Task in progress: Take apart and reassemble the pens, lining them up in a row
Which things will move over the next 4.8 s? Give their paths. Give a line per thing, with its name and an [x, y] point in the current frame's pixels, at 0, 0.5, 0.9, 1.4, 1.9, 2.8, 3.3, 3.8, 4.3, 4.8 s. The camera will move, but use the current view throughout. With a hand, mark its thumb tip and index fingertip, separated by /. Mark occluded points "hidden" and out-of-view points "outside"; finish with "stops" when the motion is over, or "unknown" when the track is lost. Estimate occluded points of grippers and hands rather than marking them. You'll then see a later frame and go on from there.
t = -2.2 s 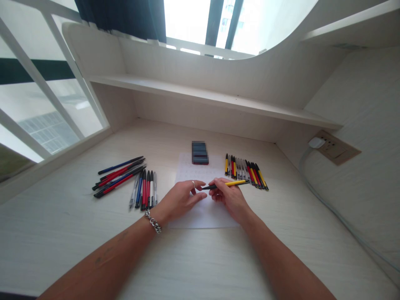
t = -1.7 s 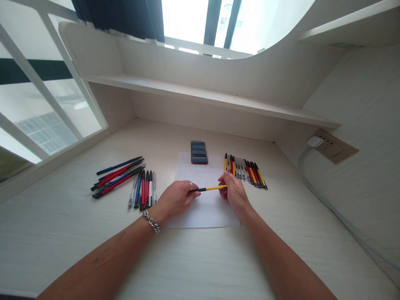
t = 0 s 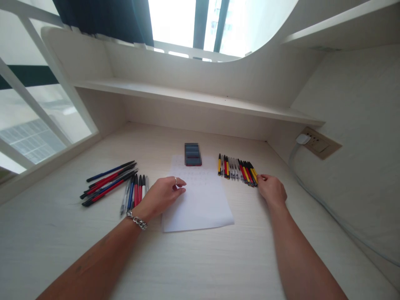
red pen barrel: [105, 187] [109, 185] [111, 183] [148, 178] [192, 187] [189, 189] stops
black pen grip and tip section: hidden hidden [129, 173] [166, 171] [207, 187] [207, 189] [205, 186] stops
left hand: [184, 188]/[186, 185] [133, 174]/[133, 175] [116, 189]/[113, 189] [152, 179]/[150, 181] [191, 189]/[192, 189] [185, 190]/[186, 184] [192, 190]/[194, 187] [193, 188]/[192, 192] [193, 189]/[193, 192] [192, 189]/[195, 189]
right hand: [259, 175]/[261, 176] [207, 189]/[202, 190] [208, 188]/[204, 189] [212, 182]/[208, 182] [217, 178]/[213, 178] [208, 189]/[205, 188] [206, 184]/[204, 187] [205, 187]/[204, 181] [208, 183]/[205, 184] [208, 184]/[206, 188]

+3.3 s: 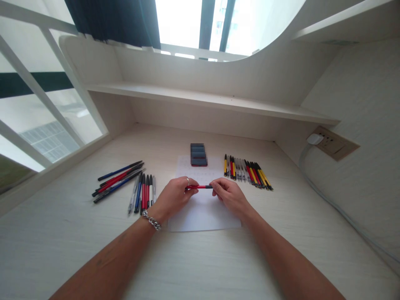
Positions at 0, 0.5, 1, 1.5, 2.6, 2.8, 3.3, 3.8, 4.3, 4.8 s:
red pen barrel: [196, 187] [197, 189] [196, 189] [195, 189] [194, 189] [190, 187] [185, 184] stops
black pen grip and tip section: [211, 187] [212, 185] [211, 188] [210, 187] [215, 186] [216, 184] [209, 179] [204, 174] stops
thin ink refill: hidden hidden hidden hidden [204, 187] [202, 186] [196, 183] stops
left hand: [198, 190]/[200, 188] [199, 189]/[198, 192] [199, 190]/[199, 193] [198, 189]/[201, 190] [189, 192]/[201, 189] [186, 190]/[196, 188] [182, 188]/[191, 185] stops
right hand: [212, 185]/[210, 188] [211, 188]/[210, 182] [214, 184]/[211, 185] [214, 185]/[212, 188] [216, 187]/[215, 185] [220, 186]/[220, 183] [213, 179]/[210, 177] [210, 174]/[207, 171] [212, 178]/[208, 178] [210, 179]/[207, 179]

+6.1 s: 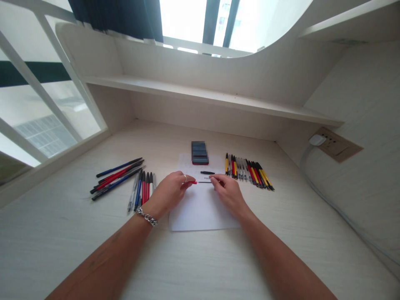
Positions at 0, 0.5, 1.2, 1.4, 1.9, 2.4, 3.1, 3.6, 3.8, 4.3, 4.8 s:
red pen barrel: [191, 182] [196, 186] [194, 185] [193, 184] [197, 186] [199, 186] [206, 193] [205, 189] [200, 181] [200, 181] [203, 188]
left hand: [192, 182]/[196, 182] [197, 188]/[202, 188] [195, 185]/[198, 183] [195, 184]/[195, 183] [200, 186]/[200, 186] [197, 189]/[200, 185] [196, 189]/[197, 184] [205, 192]/[209, 188] [201, 187]/[203, 185] [199, 186]/[203, 186] [201, 190]/[207, 188]
right hand: [213, 179]/[209, 178] [203, 184]/[200, 191] [205, 187]/[203, 184] [211, 185]/[206, 183] [208, 184]/[203, 181] [212, 186]/[207, 185] [222, 190]/[217, 187] [216, 189]/[212, 185] stops

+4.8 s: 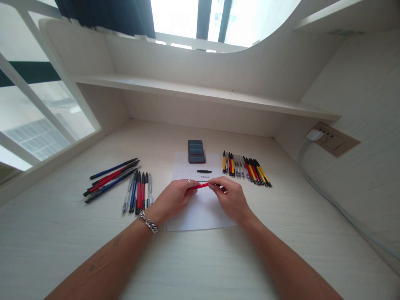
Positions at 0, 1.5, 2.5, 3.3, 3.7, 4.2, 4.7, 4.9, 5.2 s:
red pen barrel: [199, 187] [189, 178] [194, 187] [194, 181] [191, 179] [189, 180] [190, 180] [191, 182] [189, 178]
thin ink refill: [206, 182] [211, 176] [207, 186] [207, 179] [203, 176] [204, 177] [204, 177] [205, 180] [203, 176]
small pen spring: [205, 177] [205, 177] [205, 177] [205, 177] [207, 176] [214, 174] [215, 175] [210, 179] hidden
left hand: [196, 189]/[203, 187] [190, 182]/[194, 179] [192, 189]/[200, 187] [192, 184]/[197, 184] [189, 182]/[193, 182] stops
right hand: [213, 184]/[208, 184] [222, 179]/[217, 179] [213, 183]/[209, 182] [222, 172]/[216, 172] [208, 176]/[207, 176] [222, 175]/[218, 174] [222, 175]/[217, 175] [215, 179]/[211, 178] [213, 176]/[209, 170]

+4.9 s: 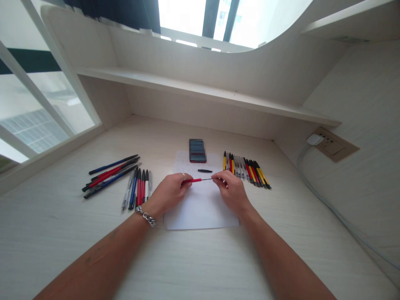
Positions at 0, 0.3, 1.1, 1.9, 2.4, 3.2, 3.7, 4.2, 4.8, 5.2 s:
red pen barrel: [193, 181] [190, 177] [191, 178] [191, 180] [196, 185] [197, 187] stops
black pen grip and tip section: [205, 171] [205, 170] [224, 176] [222, 179] [213, 184] [211, 188] [211, 188] [212, 187] [210, 190] [210, 191]
left hand: [190, 182]/[194, 182] [188, 180]/[192, 180] [188, 181]/[192, 180] [188, 182]/[193, 182] [194, 187]/[199, 186] [195, 188]/[201, 188] [196, 189]/[201, 189] [197, 188]/[201, 188] stops
right hand: [217, 179]/[212, 178] [214, 176]/[210, 170] [229, 179]/[226, 176] [227, 181]/[223, 177] [219, 186]/[214, 184] [214, 188]/[211, 188] [215, 187]/[213, 187] [214, 188]/[212, 186] [214, 189]/[211, 193] [214, 187]/[215, 199]

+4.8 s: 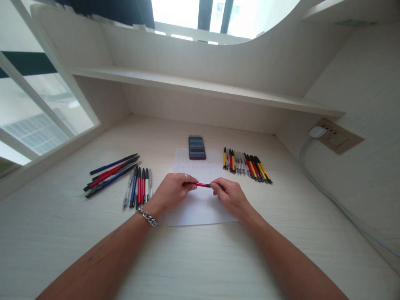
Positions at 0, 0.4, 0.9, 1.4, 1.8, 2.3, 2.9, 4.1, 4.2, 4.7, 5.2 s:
red pen barrel: [198, 184] [198, 185] [196, 186] [214, 174] [251, 169] [245, 171] [234, 177] [214, 185] [213, 182] [253, 163] [268, 172]
black pen grip and tip section: [209, 186] [210, 187] [218, 184] [226, 182] [236, 189] [226, 179] [216, 178] [200, 186] [198, 182] [243, 149] [263, 161]
left hand: [196, 185]/[201, 183] [195, 185]/[200, 183] [202, 188]/[206, 175] [197, 175]/[198, 169] [190, 178]/[192, 178] [199, 193]/[202, 191] [200, 195]/[204, 193] [199, 187]/[200, 188] [197, 184]/[199, 185] [197, 181]/[198, 176] [195, 181]/[196, 179]
right hand: [214, 185]/[211, 189] [214, 183]/[215, 194] [208, 191]/[200, 189] [220, 181]/[215, 177] [264, 157]/[252, 178] [246, 160]/[231, 171] [219, 177]/[217, 179] [229, 169]/[221, 175] [227, 171]/[218, 178] [257, 168]/[255, 167] [271, 173]/[271, 174]

